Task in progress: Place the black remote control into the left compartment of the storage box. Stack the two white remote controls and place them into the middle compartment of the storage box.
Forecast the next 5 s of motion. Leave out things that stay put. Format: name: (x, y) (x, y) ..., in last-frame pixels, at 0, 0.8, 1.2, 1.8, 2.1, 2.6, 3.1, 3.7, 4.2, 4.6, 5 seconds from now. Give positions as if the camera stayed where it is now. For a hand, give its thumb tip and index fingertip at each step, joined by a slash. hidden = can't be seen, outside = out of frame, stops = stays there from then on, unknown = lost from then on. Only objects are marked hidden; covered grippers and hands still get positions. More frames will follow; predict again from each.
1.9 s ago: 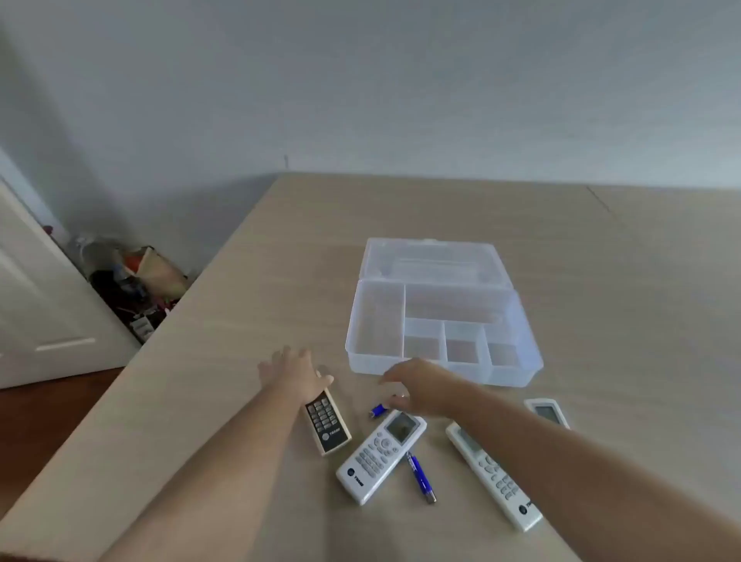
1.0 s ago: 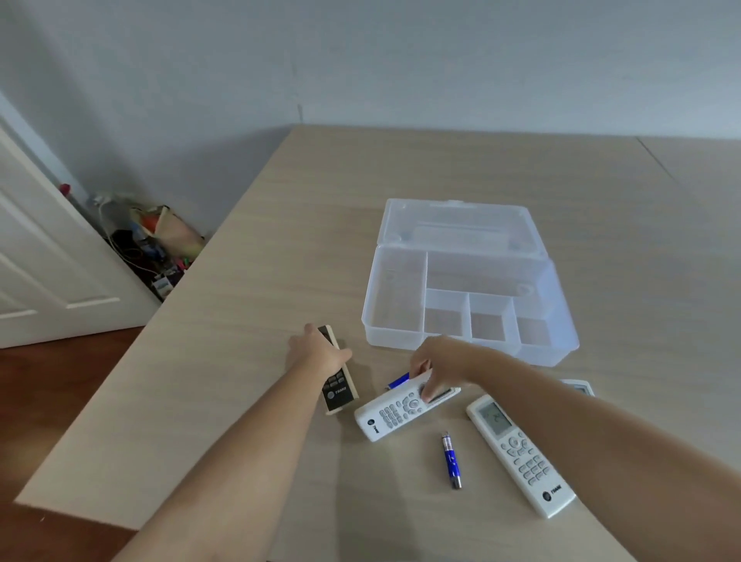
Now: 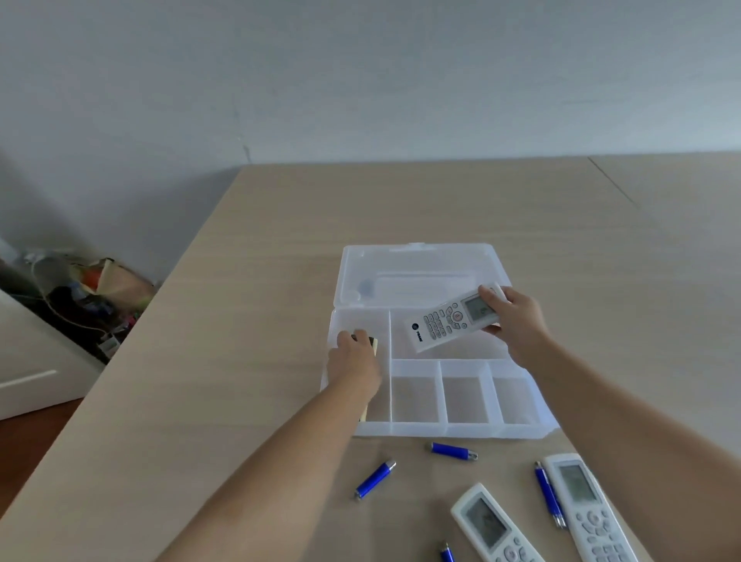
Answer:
black remote control: (369, 373) (358, 396) stops
white remote control: (456, 317) (440, 332) (430, 339) (441, 351) stops
white remote control: (500, 535) (500, 535) (500, 535) (500, 535) (500, 535) (508, 552) (518, 511) (388, 375) (374, 326) (383, 332) (400, 322)
white remote control: (591, 512) (591, 512) (591, 512) (591, 512) (591, 512) (615, 550) (671, 511) (508, 340) (438, 324) (435, 330) (445, 343)
left hand: (363, 373)/(354, 334) (387, 335)/(383, 344) (380, 345)/(382, 343) (405, 307)/(397, 315) (516, 426)/(510, 418) (479, 557)/(494, 497) (536, 514)/(542, 505) (427, 389)/(411, 371) (398, 323)/(394, 305) (406, 329)/(404, 309) (422, 326)/(414, 298)
right hand: (480, 288)/(477, 296) (463, 314)/(464, 320) (443, 354)/(467, 342) (479, 307)/(488, 302) (578, 340)/(579, 328) (565, 532)/(598, 491) (598, 458)/(610, 455) (532, 317)/(532, 330) (469, 325)/(466, 326) (443, 345)/(471, 341) (476, 320)/(484, 316)

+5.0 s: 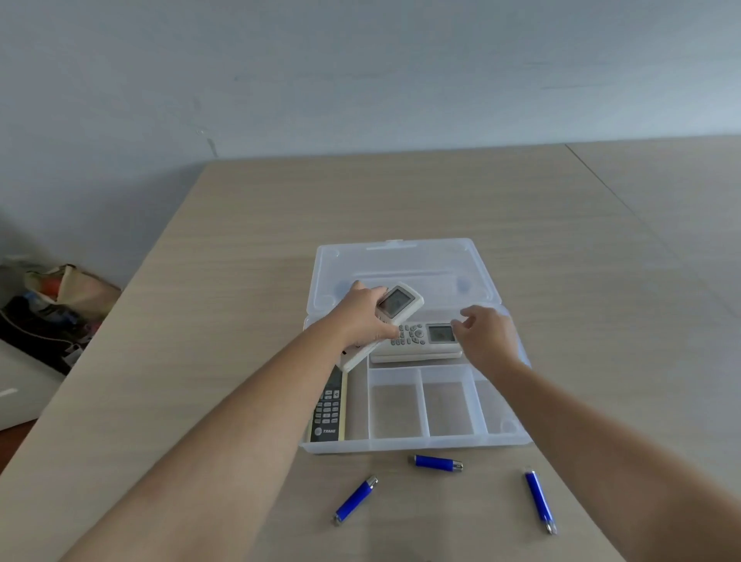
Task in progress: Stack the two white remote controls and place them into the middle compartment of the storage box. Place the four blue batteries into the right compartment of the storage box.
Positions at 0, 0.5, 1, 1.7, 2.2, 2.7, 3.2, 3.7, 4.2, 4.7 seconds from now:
white remote control: (377, 327) (414, 330) stops
blue battery: (355, 499) (355, 499) (355, 499) (355, 499) (371, 503) (455, 414) (470, 393) (467, 392) (504, 394) (507, 419)
blue battery: (437, 462) (437, 462) (437, 462) (437, 462) (438, 477) (515, 430) (528, 411) (523, 421) (525, 414) (525, 414)
left hand: (399, 331)/(391, 301) (422, 340)/(434, 304) (423, 341)/(429, 314) (410, 431)/(393, 448) (372, 502)/(360, 492) (461, 423)/(451, 409) (471, 381)/(468, 369) (468, 379)/(466, 365) (510, 381)/(502, 370) (492, 401)/(487, 393)
right hand: (456, 321)/(464, 316) (521, 333)/(516, 325) (520, 334)/(517, 323) (455, 437)/(470, 456) (458, 481)/(449, 470) (534, 444)/(524, 431) (538, 388)/(526, 394) (529, 389)/(526, 404) (559, 374)/(546, 366) (544, 412)/(544, 402)

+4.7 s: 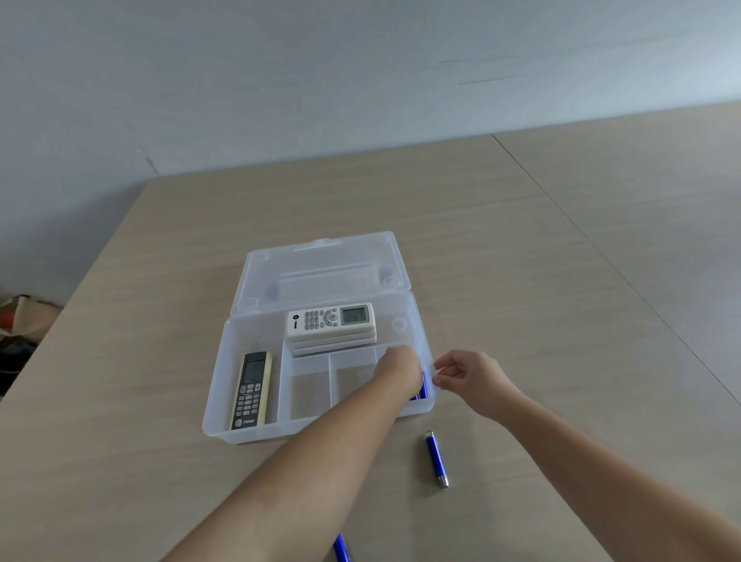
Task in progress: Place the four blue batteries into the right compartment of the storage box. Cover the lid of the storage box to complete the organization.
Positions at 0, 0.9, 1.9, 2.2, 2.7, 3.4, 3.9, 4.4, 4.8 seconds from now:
blue battery: (437, 459) (421, 467) (405, 372) (400, 387) stops
blue battery: (340, 549) outside (348, 368) (344, 354) (353, 351) (381, 376) (400, 392) stops
left hand: (399, 377)/(400, 371) (360, 538)/(329, 561) (345, 376)/(349, 363) (349, 357)/(345, 349) (347, 345)/(337, 336) (385, 356)/(389, 361) (382, 396)/(385, 392) (369, 346)/(381, 344) (260, 269)/(256, 259)
right hand: (436, 380)/(436, 371) (427, 479)/(441, 482) (414, 358)/(410, 353) (399, 366)/(407, 373) (416, 366)/(411, 377) (445, 361)/(438, 343) (445, 364)/(432, 345) (446, 340)/(434, 330) (413, 268)/(410, 260)

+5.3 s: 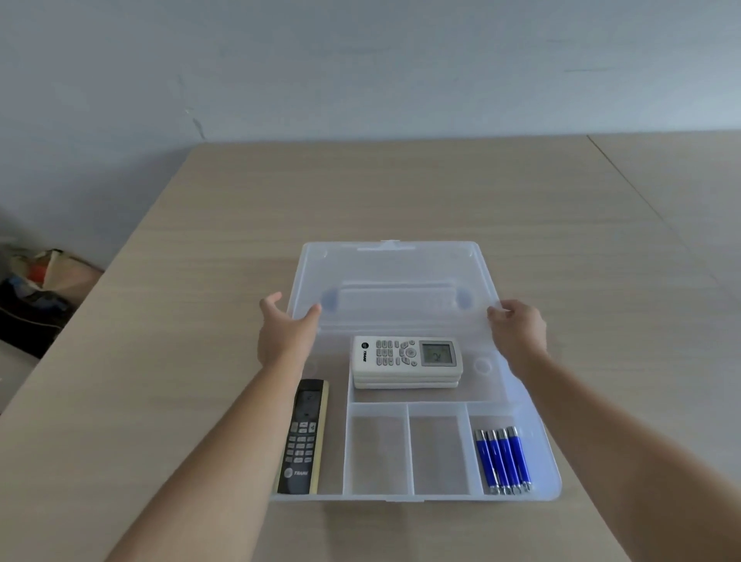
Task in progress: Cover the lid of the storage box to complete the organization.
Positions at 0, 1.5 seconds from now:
clear plastic storage box lid: (394, 286) (404, 455)
left hand: (313, 304)/(277, 294) (355, 544)/(349, 460)
right hand: (497, 309)/(493, 307) outside/(498, 528)

